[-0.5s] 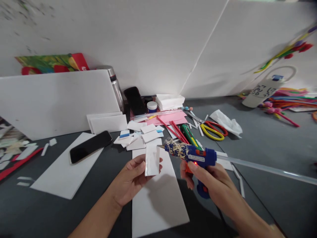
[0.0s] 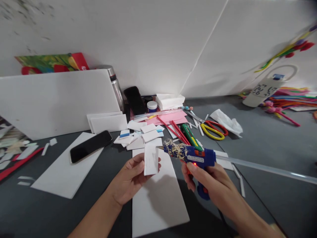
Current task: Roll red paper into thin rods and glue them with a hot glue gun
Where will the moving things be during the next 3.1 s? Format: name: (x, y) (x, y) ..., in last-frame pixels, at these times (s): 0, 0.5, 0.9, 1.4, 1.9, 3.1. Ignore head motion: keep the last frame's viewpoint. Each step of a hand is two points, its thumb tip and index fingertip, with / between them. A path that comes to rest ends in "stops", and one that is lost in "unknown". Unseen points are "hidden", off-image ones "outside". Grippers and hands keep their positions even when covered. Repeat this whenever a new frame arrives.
blue hot glue gun: (196, 156) (196, 156) (196, 156) (193, 158) (190, 161) (184, 165)
small white rectangular foam piece: (151, 159) (151, 159) (150, 159) (149, 157) (147, 154) (142, 151)
left hand: (145, 162)/(151, 155) (144, 162)/(150, 154) (144, 162)/(150, 153) (143, 159)/(149, 151) (141, 158)/(145, 149) (138, 155)/(140, 142)
right hand: (187, 162)/(186, 178) (187, 162)/(186, 178) (188, 163)/(188, 181) (184, 165)/(193, 190) (183, 168)/(192, 191) (179, 174)/(187, 190)

